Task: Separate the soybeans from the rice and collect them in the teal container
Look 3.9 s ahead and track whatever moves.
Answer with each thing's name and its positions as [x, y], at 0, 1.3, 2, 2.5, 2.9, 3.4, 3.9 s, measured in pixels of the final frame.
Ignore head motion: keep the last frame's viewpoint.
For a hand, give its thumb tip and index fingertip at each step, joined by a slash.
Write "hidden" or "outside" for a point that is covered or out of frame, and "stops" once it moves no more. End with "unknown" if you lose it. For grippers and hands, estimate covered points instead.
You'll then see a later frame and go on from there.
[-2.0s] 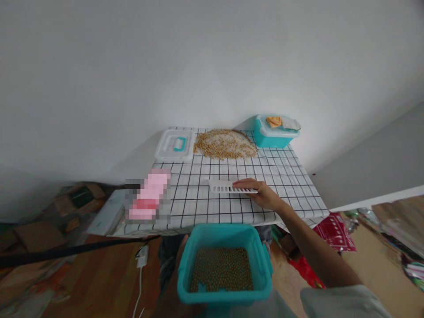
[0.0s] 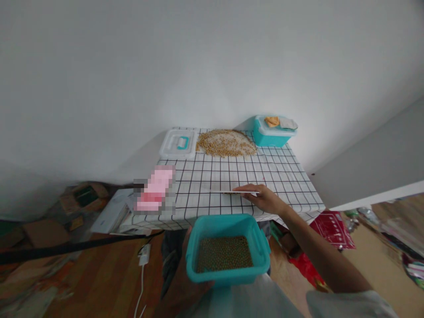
white slotted plastic scraper: [230, 191] [231, 197] stops
right hand: [244, 195]/[234, 190] [242, 201]/[233, 196] [243, 207]/[233, 200] [243, 207]/[232, 200] [243, 207]/[232, 201] [243, 204]/[237, 204] [243, 206]/[233, 198]

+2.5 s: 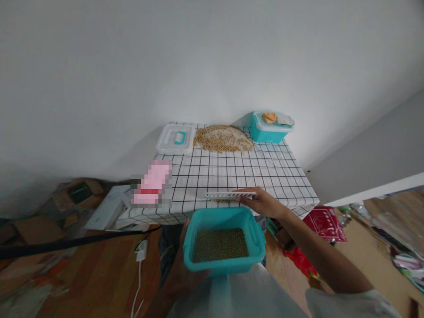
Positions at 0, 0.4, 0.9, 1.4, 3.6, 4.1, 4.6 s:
open teal plastic container: [224, 241] [224, 242] [226, 239] [227, 238] hidden [223, 185] [222, 190]
white slotted plastic scraper: [229, 195] [228, 195] [228, 192] [227, 193] [304, 148] [276, 139] [248, 125]
right hand: [239, 199]/[228, 193] [240, 200]/[229, 194] [239, 196]/[234, 198] [240, 198]/[230, 191] [313, 164]/[307, 150] [285, 143]/[277, 137] [255, 129]/[251, 126]

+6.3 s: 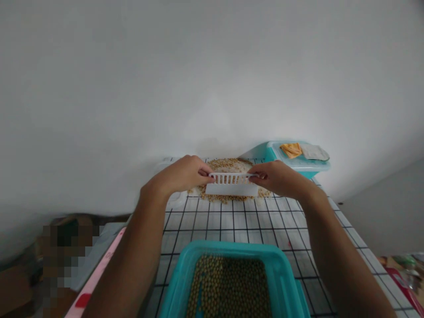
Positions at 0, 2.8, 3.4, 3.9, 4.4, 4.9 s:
white slotted plastic scraper: [232, 185] [223, 206] [225, 203] [229, 190] [226, 193] [228, 196]
left hand: [215, 182]/[216, 181] [199, 196]/[201, 197] [206, 195]/[202, 202] [209, 185]/[211, 185] [208, 189]/[209, 191] [206, 196]/[207, 197]
right hand: [251, 179]/[247, 180] [233, 204]/[236, 205] [232, 201]/[236, 207] [239, 191]/[234, 195] [236, 195]/[234, 199] [236, 197]/[237, 202]

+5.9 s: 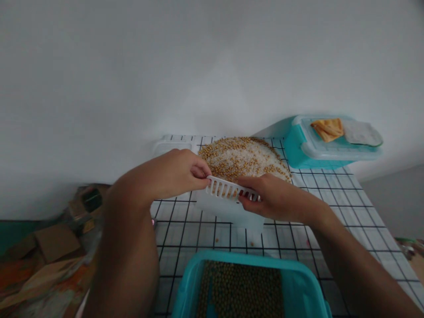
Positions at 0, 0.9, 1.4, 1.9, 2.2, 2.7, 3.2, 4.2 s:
white slotted plastic scraper: [231, 201] [243, 185] [244, 184] [244, 187] [245, 189] [244, 194] [260, 172] [261, 184]
right hand: [246, 202]/[243, 200] [255, 180]/[254, 180] [255, 178]/[250, 177] [256, 181]/[251, 180] [256, 184]/[253, 184] [255, 188]/[254, 188] [273, 170]/[267, 167] [260, 182]/[259, 182]

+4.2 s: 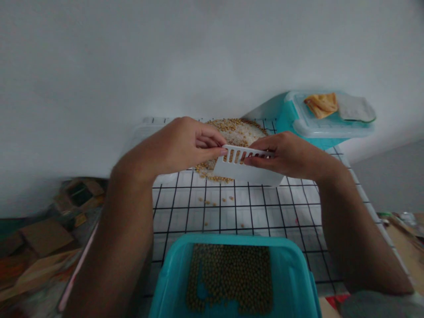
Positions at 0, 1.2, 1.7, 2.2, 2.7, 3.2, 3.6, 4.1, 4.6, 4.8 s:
white slotted plastic scraper: [248, 165] [243, 168] [240, 174] [236, 177] [234, 174] [234, 182] [256, 162] [270, 165] stops
left hand: [227, 154]/[229, 150] [220, 158]/[221, 151] [215, 166]/[216, 160] [211, 169]/[213, 163] [207, 169]/[210, 160] unknown
right hand: [247, 162]/[247, 164] [242, 164]/[244, 168] [238, 170]/[236, 172] [236, 176]/[235, 178] [235, 173]/[230, 174] [234, 181]/[231, 183] [255, 162]/[257, 164] [267, 163]/[275, 165] stops

